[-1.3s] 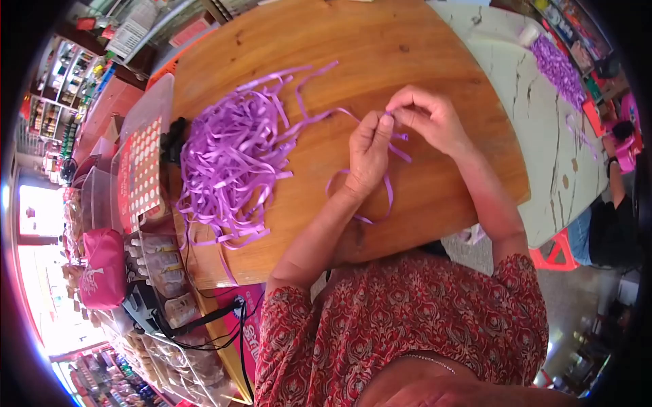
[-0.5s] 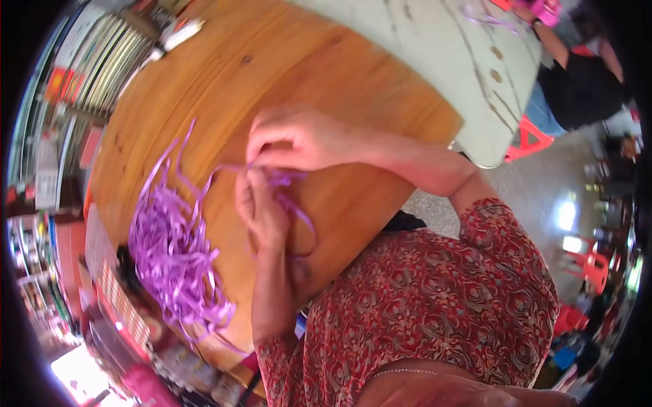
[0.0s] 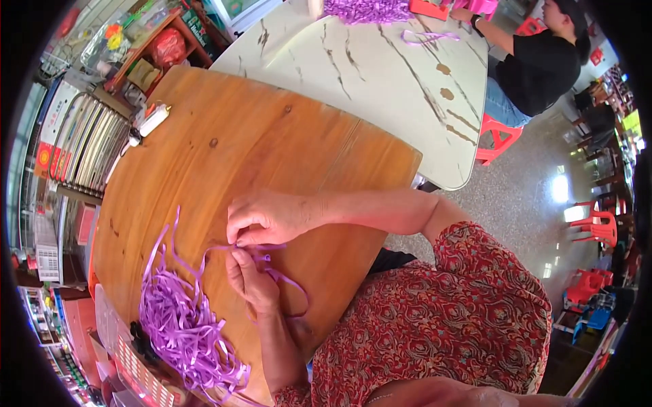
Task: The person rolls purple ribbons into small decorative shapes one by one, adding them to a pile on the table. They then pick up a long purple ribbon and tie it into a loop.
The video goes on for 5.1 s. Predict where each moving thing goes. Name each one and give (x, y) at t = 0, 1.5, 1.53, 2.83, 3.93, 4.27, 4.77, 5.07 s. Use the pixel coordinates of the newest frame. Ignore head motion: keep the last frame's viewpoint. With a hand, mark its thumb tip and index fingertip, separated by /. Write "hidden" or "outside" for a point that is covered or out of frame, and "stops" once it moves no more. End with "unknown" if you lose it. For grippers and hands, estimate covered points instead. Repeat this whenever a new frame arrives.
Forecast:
purple ribbon: (255, 254) (253, 252) (254, 253) (255, 251) (255, 248) (247, 254) (240, 259) (247, 252)
left hand: (234, 251)/(249, 245) (244, 256)/(253, 245) (245, 255)/(251, 244) (259, 245)/(255, 243) (256, 248)/(256, 243) (255, 249)/(252, 246) unknown

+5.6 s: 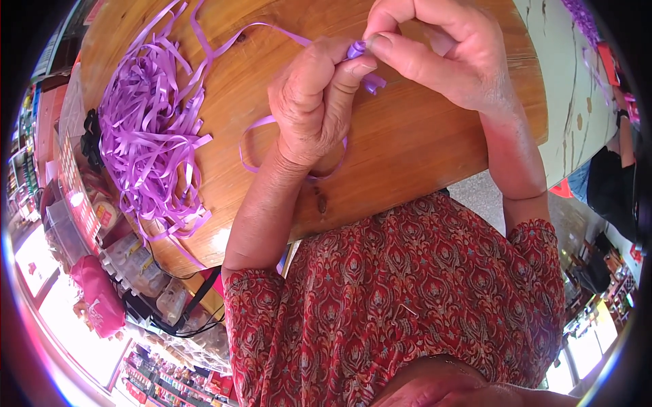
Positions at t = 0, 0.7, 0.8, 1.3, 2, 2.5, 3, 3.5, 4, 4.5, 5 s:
purple ribbon: (358, 52) (351, 54) (355, 53) (363, 58) (346, 45) (341, 45) (337, 46) (337, 49) (344, 52) (342, 55) (338, 40)
left hand: (371, 62)/(360, 51) (361, 59)/(358, 55) (367, 59)/(362, 54) (370, 62)/(364, 60) (349, 55)/(355, 48) (350, 52)/(354, 47) (346, 53)/(347, 47) (349, 54)/(352, 51) (358, 52)/(355, 52) (353, 55)/(351, 54) (347, 47)/(352, 49)
right hand: (377, 40)/(375, 36) (387, 45)/(385, 38) (382, 45)/(379, 39) (386, 50)/(391, 43) (378, 44)/(377, 17) (381, 47)/(373, 29) (380, 51)/(374, 41) (385, 57)/(385, 49) (381, 56)/(371, 49) (377, 56)/(366, 40) (376, 47)/(366, 30)

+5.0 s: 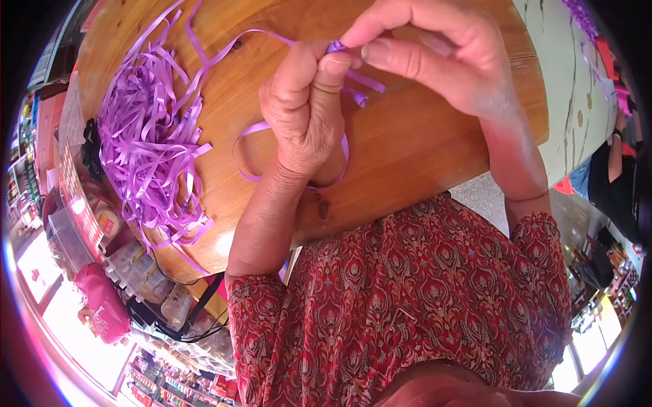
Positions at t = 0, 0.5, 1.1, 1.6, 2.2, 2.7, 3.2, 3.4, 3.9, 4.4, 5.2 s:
purple ribbon: (337, 48) (339, 57) (345, 58) (353, 58) (347, 56) (315, 56) (328, 57) (323, 59) (376, 90) (384, 84) (392, 88)
left hand: (347, 55)/(352, 56) (347, 61)/(353, 59) (352, 62)/(356, 62) (358, 62)/(362, 61) (352, 60)/(357, 61) (273, 29)/(311, 29) (307, 29)/(339, 30) (298, 27)/(318, 20) (313, 38)/(328, 29) (347, 46)/(355, 47) (355, 49)/(350, 46)
right hand: (377, 55)/(367, 39) (383, 48)/(366, 39) (395, 53)/(381, 48) (379, 45)/(378, 46) (431, 50)/(434, 36) (357, 70)/(358, 31) (349, 48)/(347, 22) (378, 51)/(373, 24) (383, 20)/outside (379, 23)/(375, 14) (381, 32)/(372, 26)

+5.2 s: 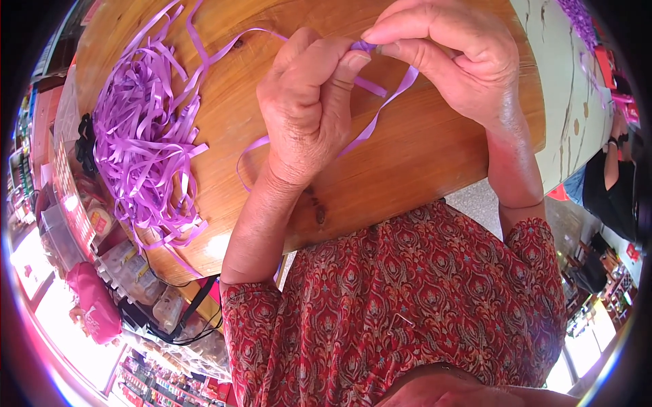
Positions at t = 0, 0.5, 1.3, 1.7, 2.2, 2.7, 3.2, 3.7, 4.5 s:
purple ribbon: (395, 92) (385, 89) (380, 98) (386, 109) (387, 116) (383, 113) (375, 95) (365, 115) (183, 57)
left hand: (358, 52)/(354, 48) (367, 56)/(360, 56) (357, 54)/(372, 61) (355, 55)/(366, 62) (355, 54)/(363, 65) (348, 49)/(365, 63) (361, 56)/(361, 52) (337, 66)/(356, 48) (184, 88)/(186, 81)
right hand: (387, 35)/(381, 28) (392, 51)/(378, 34) (390, 51)/(375, 27) (388, 54)/(375, 37) (384, 52)/(375, 35) (388, 45)/(370, 21) (375, 51)/(362, 36) (336, 129)/(291, 19) outside

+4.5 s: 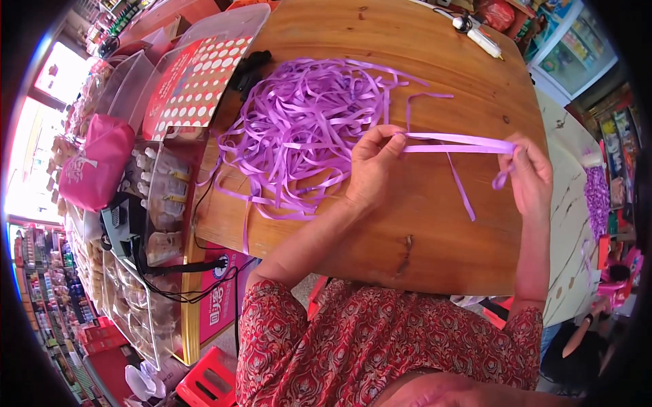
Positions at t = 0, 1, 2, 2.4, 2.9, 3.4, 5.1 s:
purple ribbon: (461, 143) (314, 24) (318, 35) stops
purple ribbon: hidden hidden hidden hidden (312, 97) (311, 73) hidden
left hand: (400, 136)/(403, 134) (436, 192)/(434, 182) (436, 218)/(436, 210) (436, 213)/(434, 208) (434, 208)/(441, 199) (433, 207)/(439, 200) (327, 104)/(308, 87)
right hand: (516, 149)/(501, 145) outside (308, 136)/(301, 109) (363, 84)/(360, 73) (320, 98)/(317, 90) (316, 66)/(314, 64) unknown

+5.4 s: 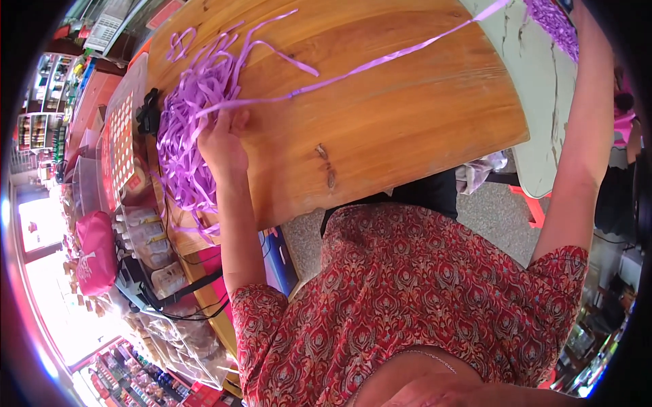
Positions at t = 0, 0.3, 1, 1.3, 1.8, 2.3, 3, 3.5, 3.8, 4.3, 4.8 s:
purple ribbon: hidden hidden (514, 52) (535, 49) (417, 25) (382, 30) (342, 76) (395, 105) (410, 77) (402, 85) (394, 77)
left hand: (224, 109)/(214, 100) (219, 134)/(217, 128) (249, 85)/(237, 70) (249, 87)/(236, 69) (391, 36)/(395, 25) (350, 34)/(356, 30) (418, 61)/(420, 41) (403, 79)/(407, 78) (407, 79)/(413, 71) (399, 90)/(416, 76) (409, 77)/(407, 75)

